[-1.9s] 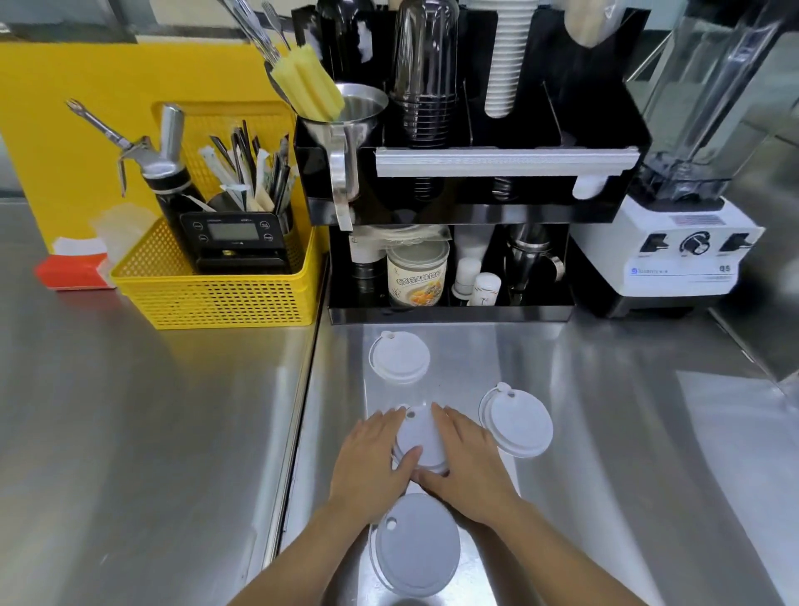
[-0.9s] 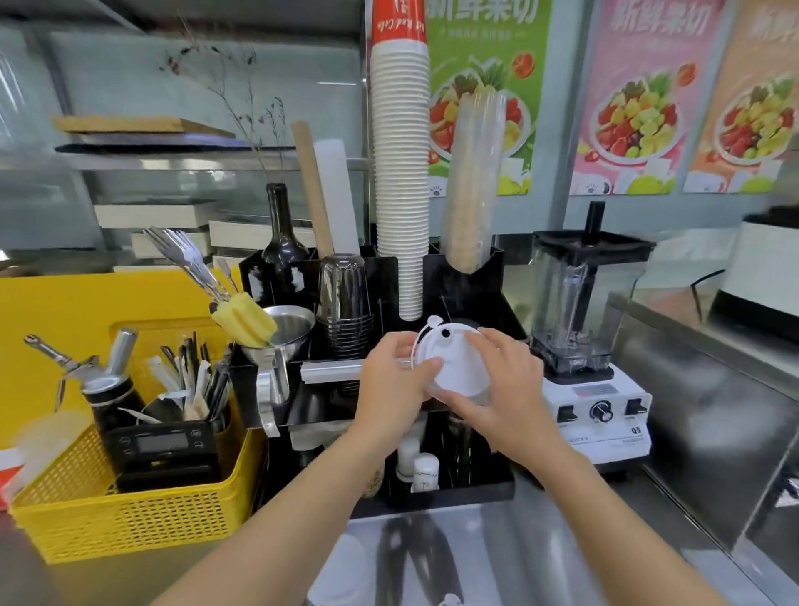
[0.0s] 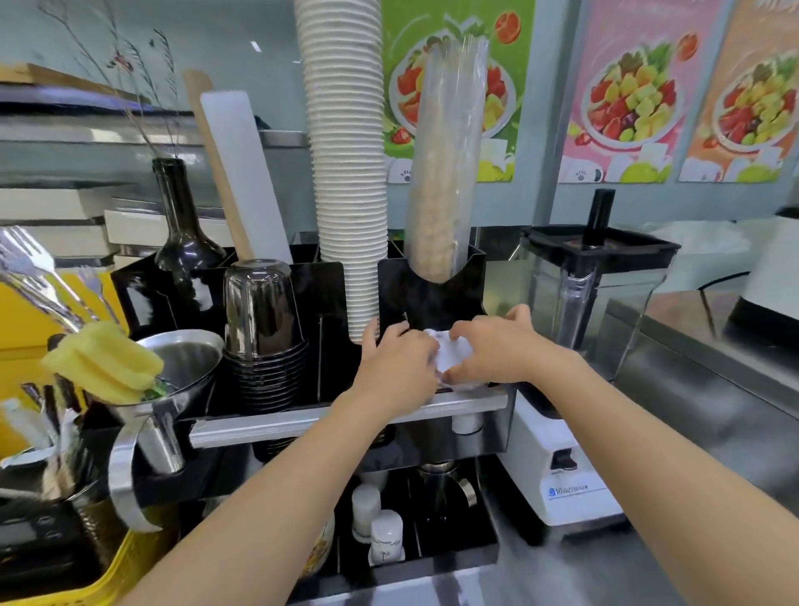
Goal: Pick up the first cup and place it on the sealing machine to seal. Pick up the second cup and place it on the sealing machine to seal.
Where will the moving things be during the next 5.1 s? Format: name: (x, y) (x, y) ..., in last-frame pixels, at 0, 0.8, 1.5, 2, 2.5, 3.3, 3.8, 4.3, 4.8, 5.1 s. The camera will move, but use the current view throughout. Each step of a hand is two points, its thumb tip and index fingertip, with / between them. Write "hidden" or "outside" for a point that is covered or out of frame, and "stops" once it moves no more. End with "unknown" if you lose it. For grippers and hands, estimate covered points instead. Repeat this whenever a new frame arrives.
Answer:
white plastic cup lid: (447, 354) (455, 380) (452, 409) hidden hidden hidden hidden hidden hidden hidden
white plastic cup lid: outside outside outside outside outside (474, 336) (455, 348) (453, 371) (452, 376) (456, 381)
left hand: (427, 356)/(436, 354) (432, 378)/(445, 387) (408, 523)/(394, 456) outside outside (464, 342)/(452, 293) (448, 345)/(443, 313) (439, 362)/(436, 377) (446, 364)/(433, 377) (443, 366)/(438, 346)
right hand: (438, 368)/(456, 353) (463, 378)/(445, 385) (442, 506)/(461, 413) outside outside (455, 362)/(470, 310) (442, 364)/(449, 324) (463, 388)/(433, 364) (477, 384)/(427, 366) (454, 378)/(431, 325)

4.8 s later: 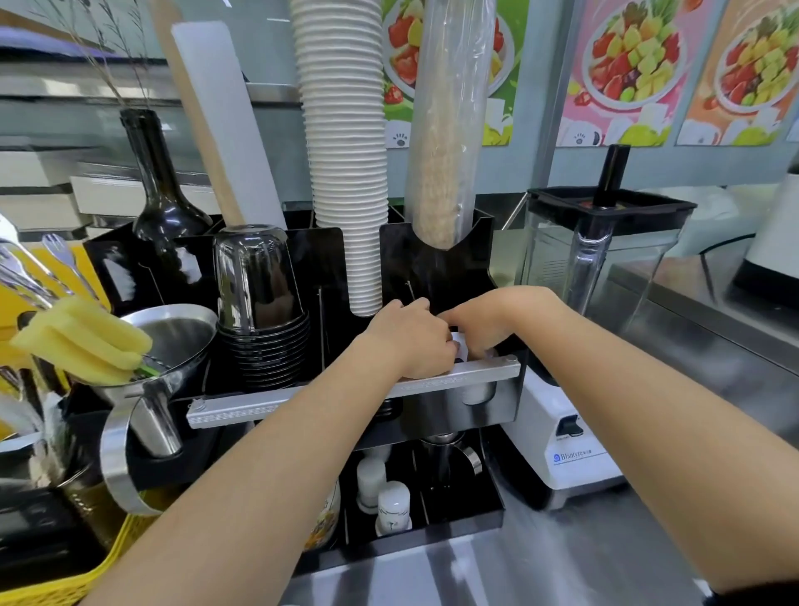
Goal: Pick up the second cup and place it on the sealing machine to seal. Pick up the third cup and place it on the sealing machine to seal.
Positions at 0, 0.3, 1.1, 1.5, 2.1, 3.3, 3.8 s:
white plastic cup lid: outside outside outside outside outside (460, 311) (460, 341)
left hand: (454, 334)/(439, 348) (455, 335)/(448, 315) outside outside outside (434, 319)/(443, 299) (442, 339)/(448, 351)
right hand: (485, 354)/(432, 338) (463, 348)/(437, 294) outside outside outside (447, 330)/(452, 290) (459, 356)/(459, 331)

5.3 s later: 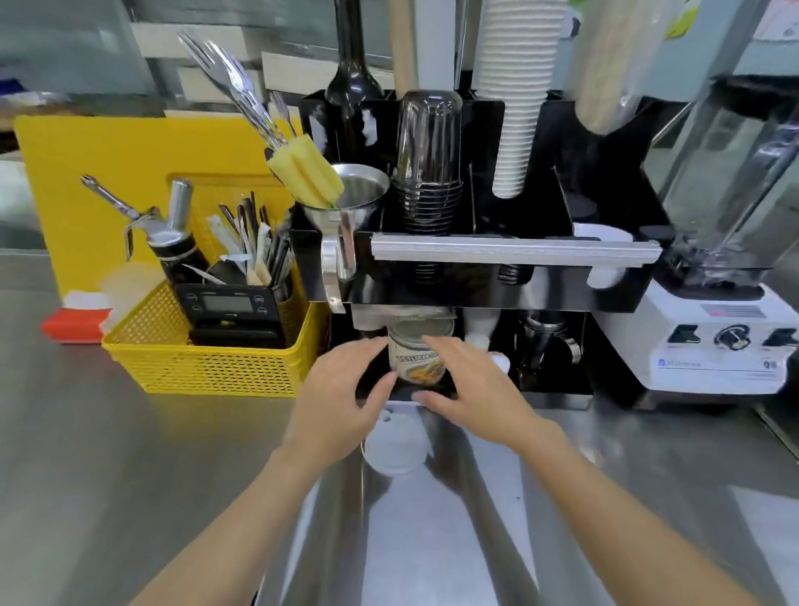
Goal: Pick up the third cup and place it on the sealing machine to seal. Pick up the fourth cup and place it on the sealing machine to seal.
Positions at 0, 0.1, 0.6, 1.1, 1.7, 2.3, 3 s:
white plastic cup lid: (396, 442) (396, 442) (388, 441) (432, 360) (612, 192) (616, 200) (603, 228)
left hand: (395, 371)/(387, 337) (387, 400)/(376, 361) (392, 457)/(380, 410) (432, 396)/(422, 327) (585, 241)/(589, 146) (580, 198)/(599, 169) (584, 217)/(571, 230)
right hand: (412, 390)/(423, 330) (400, 423)/(414, 357) (384, 465)/(396, 410) (424, 393)/(428, 323) (594, 239)/(620, 145) (605, 220)/(593, 178) (613, 245)/(581, 221)

